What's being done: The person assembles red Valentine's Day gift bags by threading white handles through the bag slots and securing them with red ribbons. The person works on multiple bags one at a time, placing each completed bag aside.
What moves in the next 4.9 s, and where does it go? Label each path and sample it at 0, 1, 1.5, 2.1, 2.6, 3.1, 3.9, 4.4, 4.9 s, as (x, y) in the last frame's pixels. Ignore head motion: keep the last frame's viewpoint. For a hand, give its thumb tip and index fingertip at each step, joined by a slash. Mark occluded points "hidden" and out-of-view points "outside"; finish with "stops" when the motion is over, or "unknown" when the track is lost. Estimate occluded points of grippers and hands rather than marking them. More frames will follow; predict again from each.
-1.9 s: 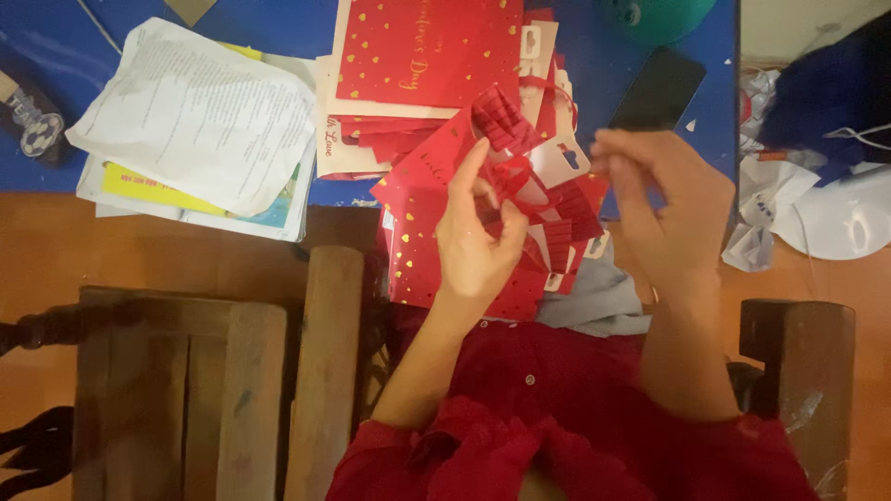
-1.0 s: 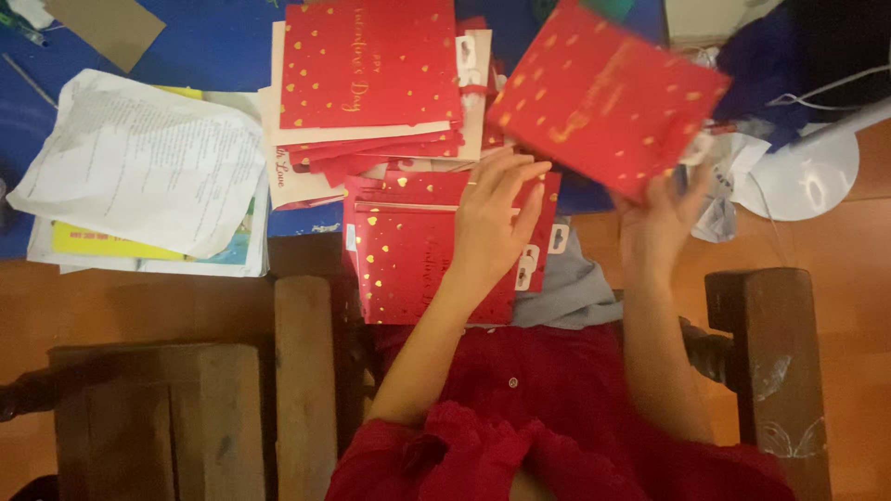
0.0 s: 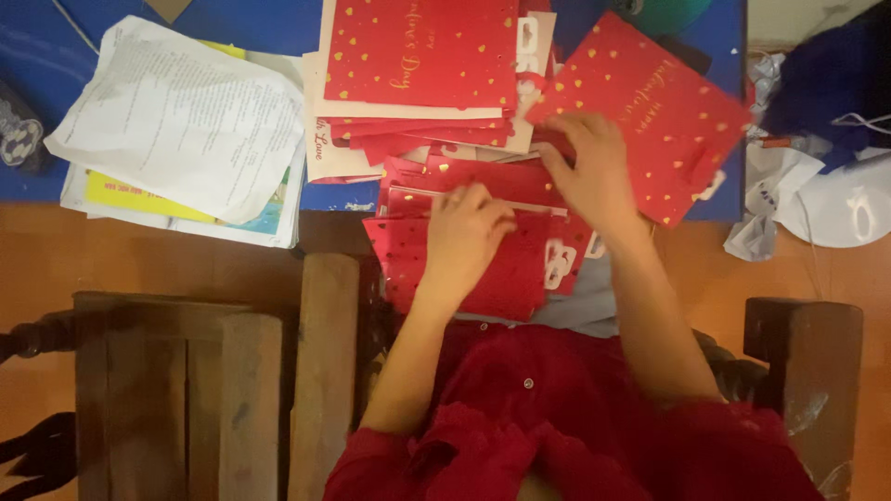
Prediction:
red Valentine's gift bag with gold hearts: (462, 264) (469, 250) (469, 250) (469, 250) (464, 252) (446, 231) (446, 227) (449, 227) (452, 220)
red ribbon handle: hidden (544, 85) (564, 63) (594, 32) (588, 126) (592, 150) (575, 175) (575, 175) (514, 239)
white ribbon: hidden hidden hidden (577, 44) (594, 153) stops
left hand: (513, 225)/(508, 213) (515, 170)/(507, 133) (514, 159)/(503, 126) (519, 222)/(527, 206) (549, 269)/(525, 229) (508, 236)/(504, 224) (509, 238)/(510, 231) (519, 256)/(517, 243) (505, 241)/(505, 227)
right hand: (552, 146)/(553, 121) (561, 89)/(558, 93) unknown

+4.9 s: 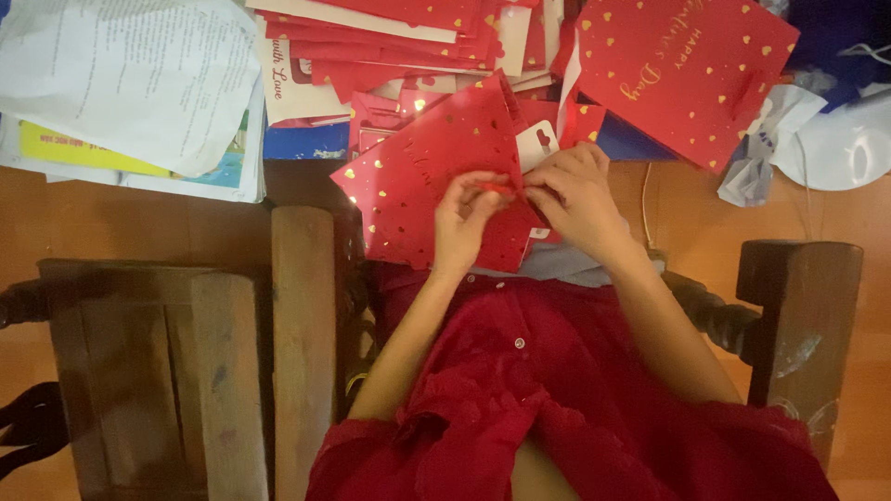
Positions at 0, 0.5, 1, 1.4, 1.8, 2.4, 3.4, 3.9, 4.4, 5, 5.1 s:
red Valentine's gift bag with gold hearts: (434, 170) (432, 169) (441, 162) (449, 162) (446, 165) (454, 164) (460, 175) (459, 178) (455, 176) (451, 184) (453, 185)
red ribbon handle: (501, 189) (481, 178) (488, 187) (509, 207) (514, 178) (485, 159) (514, 161) (513, 164) (517, 164) (509, 168) (508, 170)
left hand: (492, 192)/(492, 176) (470, 185)/(476, 175) (509, 193)/(511, 189) (477, 186)/(487, 189) (527, 208)/(514, 187) (447, 150)/(446, 162) (509, 163)/(507, 172) (507, 172)/(494, 172) (505, 172)/(488, 174) (506, 171)/(497, 171) (503, 170)/(497, 181)
right hand: (531, 194)/(529, 188) (529, 190)/(527, 182) (543, 180)/(543, 172) (547, 179)/(553, 173) (543, 186)/(549, 181) (553, 178)/(561, 172) (552, 172)/(555, 155) (548, 174)/(551, 158) (546, 178)/(548, 161) (538, 175)/(536, 161) (544, 171)/(544, 158)

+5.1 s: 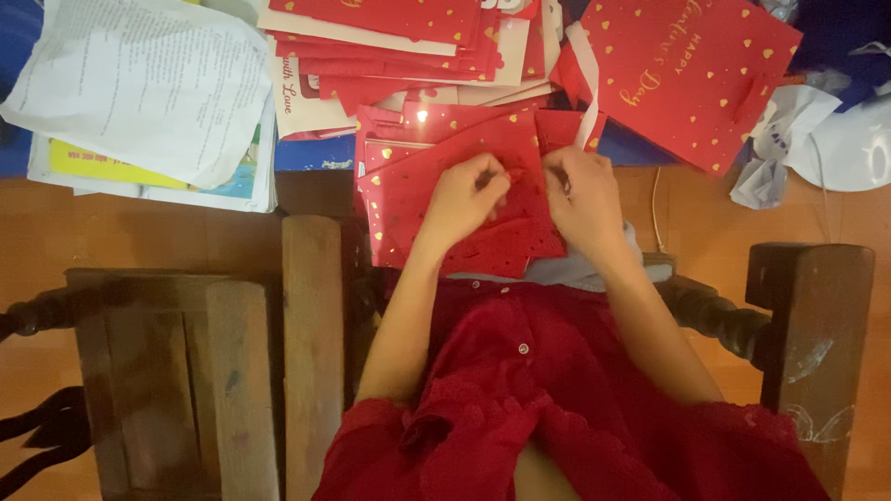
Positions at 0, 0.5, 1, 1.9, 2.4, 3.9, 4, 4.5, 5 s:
red ribbon handle: (514, 177) (516, 173) (516, 173) (534, 174) (586, 155) (527, 183) (524, 177) (528, 193) (516, 205)
left hand: (509, 176)/(503, 187) (505, 164)/(500, 185) (503, 163)/(496, 184) (502, 164)/(506, 168) (562, 193)/(511, 148) (495, 208)/(470, 183) (487, 206)/(463, 181) (488, 205)/(464, 183) (506, 220)/(484, 196)
right hand: (550, 177)/(550, 164) (558, 165)/(558, 154) (569, 155)/(568, 144) (591, 148)/(586, 145) (656, 155)/(658, 140) (565, 210)/(587, 141) (563, 204)/(601, 124) (569, 225)/(557, 175) (550, 237)/(530, 199)

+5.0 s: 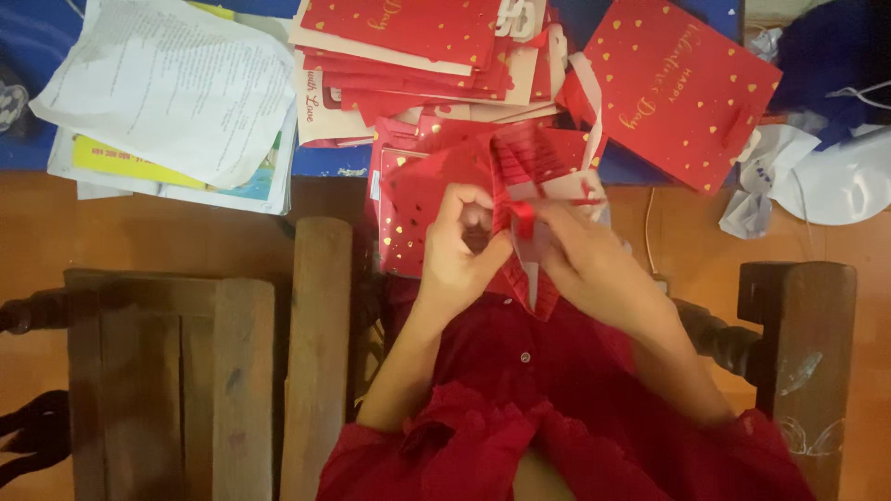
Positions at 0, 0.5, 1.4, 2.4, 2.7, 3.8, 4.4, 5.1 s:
red Valentine's gift bag with gold hearts: (480, 212) (472, 209) (481, 153) (448, 164) (452, 160) (470, 173) (460, 163) (461, 170)
red ribbon handle: hidden hidden hidden (542, 34) (542, 34) hidden (529, 70) (572, 57)
left hand: (511, 231)/(490, 207) (500, 228)/(491, 200) (508, 224)/(502, 222) (497, 184)/(498, 162) (506, 182)/(504, 162) (514, 177)/(513, 168) (507, 174)/(506, 166) (509, 183)/(507, 178)
right hand: (553, 248)/(534, 212) (612, 243)/(588, 205) (567, 197)/(561, 193) (578, 140)/(580, 109) (615, 124)/(606, 103) unknown

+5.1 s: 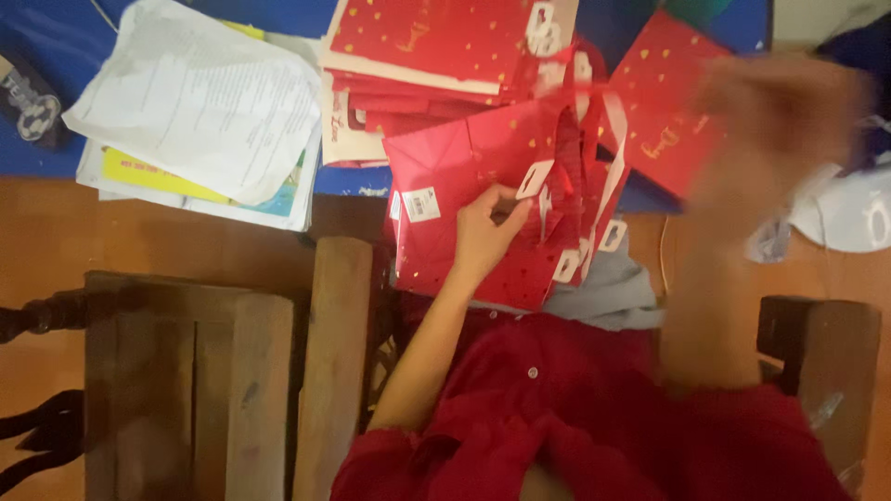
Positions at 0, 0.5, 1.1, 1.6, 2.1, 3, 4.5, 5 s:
red ribbon handle: (599, 90) (645, 172) (644, 185) (509, 196) (500, 200) (512, 209) (544, 193) (544, 195)
left hand: (526, 203)/(524, 198) (519, 203)/(521, 195) (519, 211)/(525, 198) (489, 188)/(492, 179) (481, 191)/(474, 163) (483, 199)/(488, 200) (523, 167)/(521, 161) (527, 170)/(527, 165)
right hand: (689, 97)/(697, 95) (545, 204)/(546, 199) (536, 214)/(540, 207) (543, 210)/(548, 200) (545, 210)/(550, 200) (545, 201)/(553, 195) (554, 192)/(560, 152) (554, 193)/(560, 144)

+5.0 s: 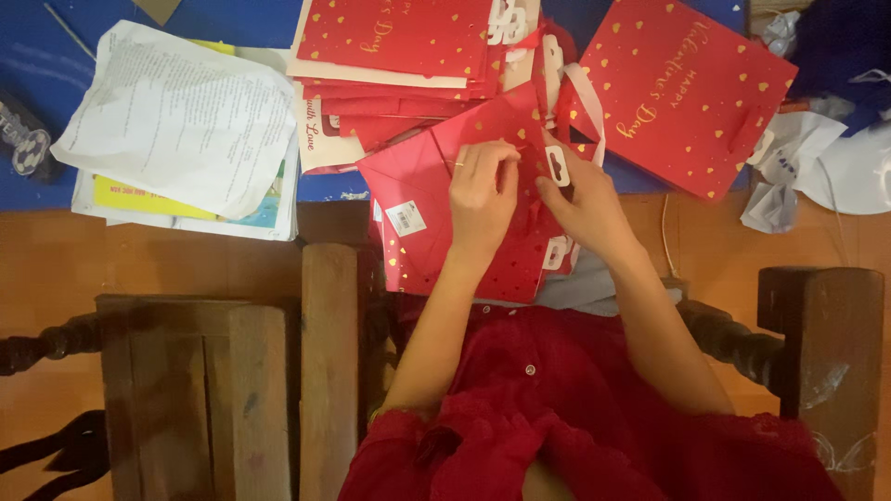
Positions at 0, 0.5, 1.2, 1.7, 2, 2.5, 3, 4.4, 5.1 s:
red Valentine's gift bag with gold hearts: (464, 181) (457, 184) (461, 184) (461, 187) (460, 188) (461, 186) (462, 194) (639, 99) (669, 97)
red ribbon handle: (526, 184) (529, 191) (524, 198) (522, 194) (519, 190) (519, 187) (586, 128) (751, 84) (747, 109)
left hand: (511, 159)/(509, 155) (514, 150)/(506, 142) (521, 163)/(512, 150) (514, 177)/(513, 158) (509, 172)/(515, 156) (507, 166)/(513, 151) (573, 203)/(526, 125) (569, 200)/(570, 161) (553, 256)/(534, 194)
right hand: (540, 181)/(543, 130) (554, 160)/(535, 148) (565, 144)/(551, 118) (607, 104)/(605, 98) (581, 135)/(574, 111) (569, 138)/(564, 131) (614, 124)/(614, 114) (715, 172)/(763, 124) (612, 180)/(614, 168)

